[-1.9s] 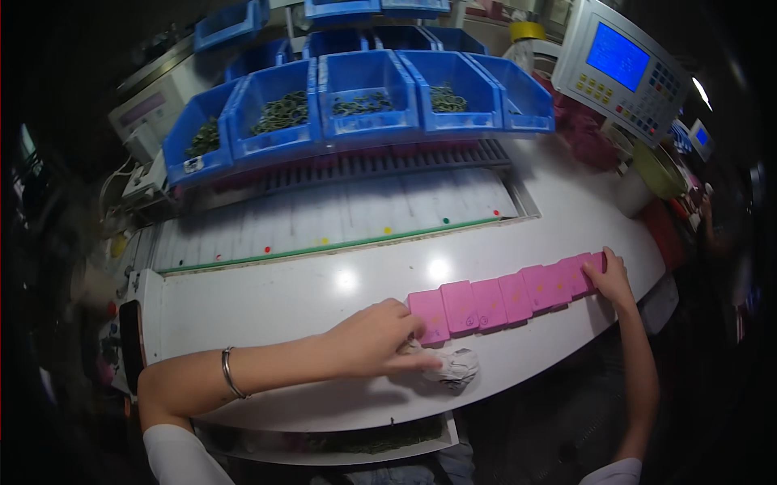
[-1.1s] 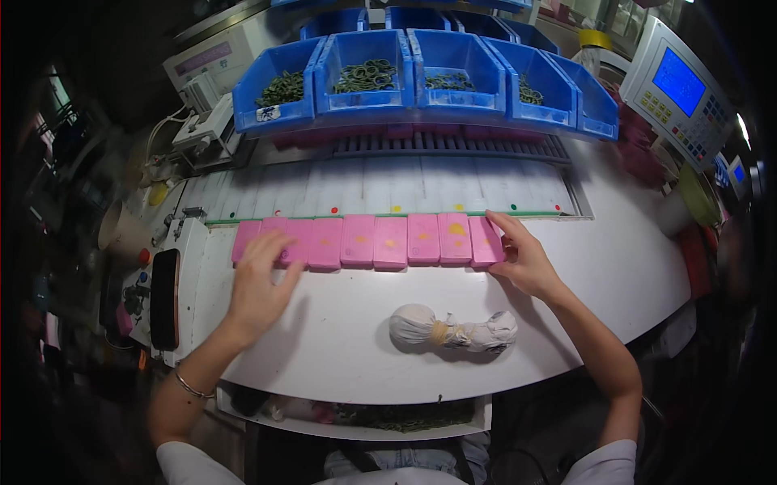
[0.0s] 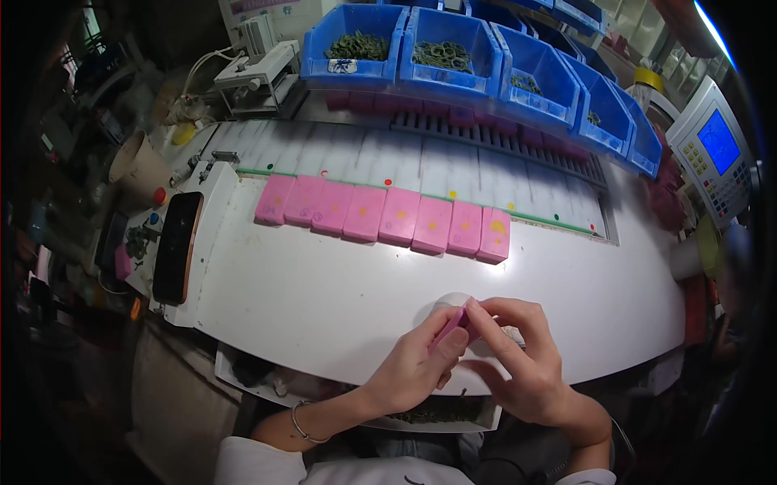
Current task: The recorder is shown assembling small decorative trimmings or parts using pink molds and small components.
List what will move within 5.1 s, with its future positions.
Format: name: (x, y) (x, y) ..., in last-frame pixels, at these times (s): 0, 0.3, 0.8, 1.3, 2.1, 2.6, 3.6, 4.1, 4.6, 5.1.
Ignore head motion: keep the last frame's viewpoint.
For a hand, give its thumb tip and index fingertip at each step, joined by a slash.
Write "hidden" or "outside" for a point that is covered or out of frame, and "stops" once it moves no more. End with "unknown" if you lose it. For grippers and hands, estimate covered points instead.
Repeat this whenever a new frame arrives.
pink rubber mold block: (450, 327) (446, 334) (426, 372) (411, 372) (412, 392) (432, 391) (434, 403) (441, 404) (376, 380) (428, 402)
pink, yellow and blue flexible mold insert: hidden hidden (443, 342) (422, 334) (455, 359) (467, 358) (472, 374) (475, 371) (403, 332) (399, 329)
green wax ring: hidden hidden hidden hidden hidden (477, 358) (474, 379) (479, 374) (457, 340) (431, 350)
left hand: (458, 323)/(475, 316) (418, 297)/(452, 295) (412, 316)/(454, 296) (420, 309)/(436, 312) (451, 372)/(454, 343) (458, 368)/(465, 348) (462, 372)/(467, 361) (462, 365)/(466, 359) (397, 336)/(391, 318) (449, 370)/(446, 360)
right hand: (475, 357)/(476, 306) (459, 376)/(466, 369) (464, 302)/(444, 304) (455, 336)/(445, 318) (466, 362)/(477, 340) (492, 347)/(492, 343) (475, 363)/(484, 349) (487, 367)/(499, 361) (484, 351)/(487, 338) (452, 364)/(463, 355)

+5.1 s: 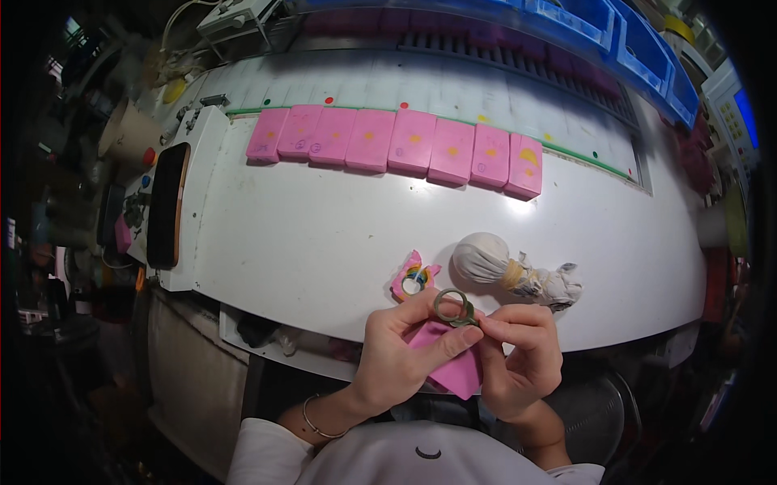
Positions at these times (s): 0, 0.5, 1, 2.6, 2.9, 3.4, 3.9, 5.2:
pink rubber mold block: (447, 360) (449, 356) (447, 356) (346, 337) (298, 350) (326, 378) (383, 405) (419, 394)
green wax ring: (453, 307) (461, 309) (463, 310) (370, 278) (314, 305) (359, 349) (449, 371) (477, 371)
left hand: (474, 332)/(469, 320) (476, 331)/(471, 318) (467, 331)/(461, 321) (354, 300)/(353, 283) (296, 317)/(294, 296) (343, 357)/(349, 326) (420, 380)/(439, 349) (456, 379)/(478, 347)
right hand: (477, 324)/(491, 316) (487, 325)/(496, 316) (494, 338)/(489, 343) (443, 357)/(439, 335) (361, 366)/(351, 352) (413, 383)/(396, 371) (518, 364)/(524, 358) (513, 366)/(527, 364)

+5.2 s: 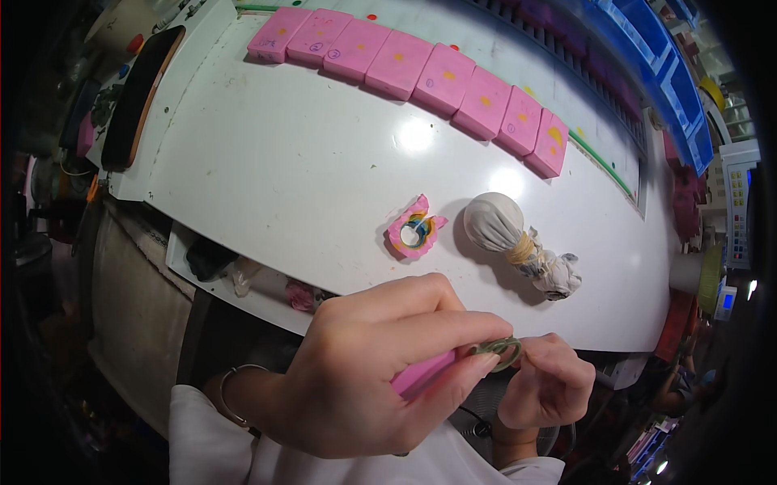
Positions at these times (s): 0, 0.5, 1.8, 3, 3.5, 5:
pink rubber mold block: (422, 373) (428, 394) (406, 383) hidden hidden (470, 372)
green wax ring: (500, 353) (504, 355) (501, 360) (528, 358) (526, 362) (523, 365)
thin metal needle: (521, 344) (519, 349) (522, 359) (540, 375) (537, 367) (536, 375)
left hand: (470, 359)/(507, 323) (473, 364)/(508, 328) (445, 358)/(471, 349) (480, 370)/(506, 369) (487, 373)/(511, 368) (465, 368)/(503, 373)
right hand: (511, 351)/(534, 351) (501, 358)/(531, 355) (515, 359)/(549, 354) (546, 378)/(554, 371) (527, 364)/(550, 362) (539, 367)/(554, 362)

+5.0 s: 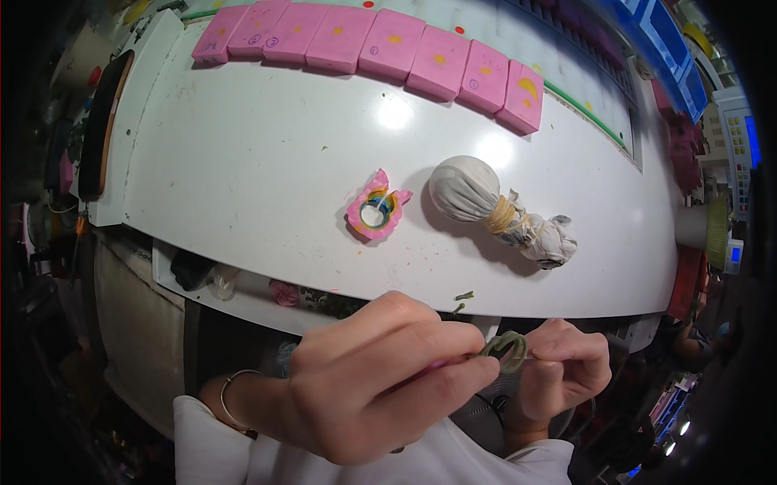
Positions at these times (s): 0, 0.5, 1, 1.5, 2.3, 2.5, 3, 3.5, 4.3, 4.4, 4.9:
pink rubber mold block: (447, 363) (427, 353) (383, 364) (325, 297) (247, 299) (266, 294) (373, 245) (398, 235) (379, 230) (382, 227) (398, 217)
tied white cloth powder pouch: (499, 211) (499, 211) (499, 211) (499, 211) (499, 211) (499, 211) (499, 211) (504, 204) (455, 189) (478, 192) (442, 194)
green wax ring: (507, 352) (504, 352) (464, 351) (398, 363) (253, 240) (283, 237) hidden hidden hidden hidden hidden
thin metal needle: (529, 358) (526, 331) (488, 329) (406, 315) hidden hidden hidden hidden hidden hidden hidden
left hand: (443, 357)/(483, 363) (444, 361)/(478, 364) (409, 349)/(427, 338) (348, 348)/(335, 360) (223, 267)/(214, 257) (257, 254)/(252, 247) (255, 135)/(375, 136) (364, 115)/(441, 177) (351, 141)/(415, 206) (345, 139)/(408, 208) (363, 125)/(417, 199)
right hand: (533, 348)/(549, 343) (529, 329)/(543, 326) (494, 329)/(511, 324) (415, 324)/(415, 309) (297, 314)/(293, 306) (325, 316)/(322, 283) unknown

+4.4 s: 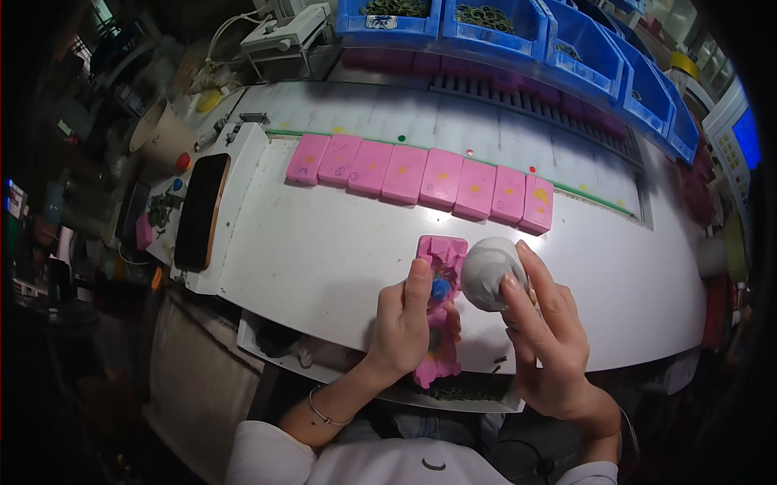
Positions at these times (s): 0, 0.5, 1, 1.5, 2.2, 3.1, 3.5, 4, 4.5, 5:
pink rubber mold block: (439, 313) (451, 306) (461, 303) (420, 282) (360, 265) stops
tied white cloth powder pouch: (501, 285) (479, 288) (502, 295) (503, 295) (533, 294) (533, 294) (533, 294) (533, 294) (517, 279) (475, 320)
pink, yellow and blue flexible mold insert: (431, 299) (431, 299) (431, 299) (431, 299) (441, 313) (439, 299) (432, 310) (435, 302) stops
left hand: (418, 260)/(457, 299) (428, 250)/(463, 293) (439, 240)/(483, 273) (403, 248)/(427, 249) (430, 302)/(425, 262) (444, 349)/(434, 340) (439, 349)/(438, 285) (439, 352)/(442, 269) (431, 353)/(433, 261) (439, 354)/(435, 262)
right hand: (512, 338)/(490, 281) (504, 346)/(473, 292) (512, 335)/(491, 297) (531, 354)/(497, 293) (451, 318)/(451, 277) (452, 293)/(447, 273) (447, 286)/(443, 270) (455, 272)/(451, 263) (529, 303)/(521, 247) (470, 343)/(453, 308)

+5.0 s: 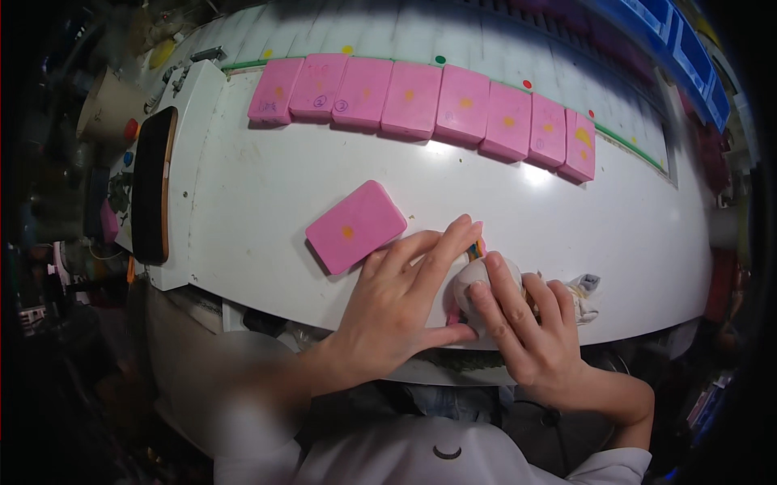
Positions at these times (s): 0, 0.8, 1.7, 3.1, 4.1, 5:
pink rubber mold block: (356, 227) (356, 227) (356, 227) (356, 227) (356, 227) (469, 294)
tied white cloth powder pouch: (510, 295) (512, 294) (531, 273) (578, 263) stops
pink, yellow and blue flexible mold insert: (465, 276) (463, 275) (469, 291) (494, 309) (489, 331) (570, 382)
left hand: (463, 333)/(460, 222) (466, 330)/(473, 229) (475, 323)/(485, 224) (474, 315)/(478, 273) (465, 269)/(480, 280) (481, 328)/(462, 251)
right hand: (502, 322)/(484, 283) (508, 325)/(492, 285) (523, 309)/(499, 268) (494, 311)/(495, 294) (464, 381)/(480, 372) (569, 353)/(560, 360)

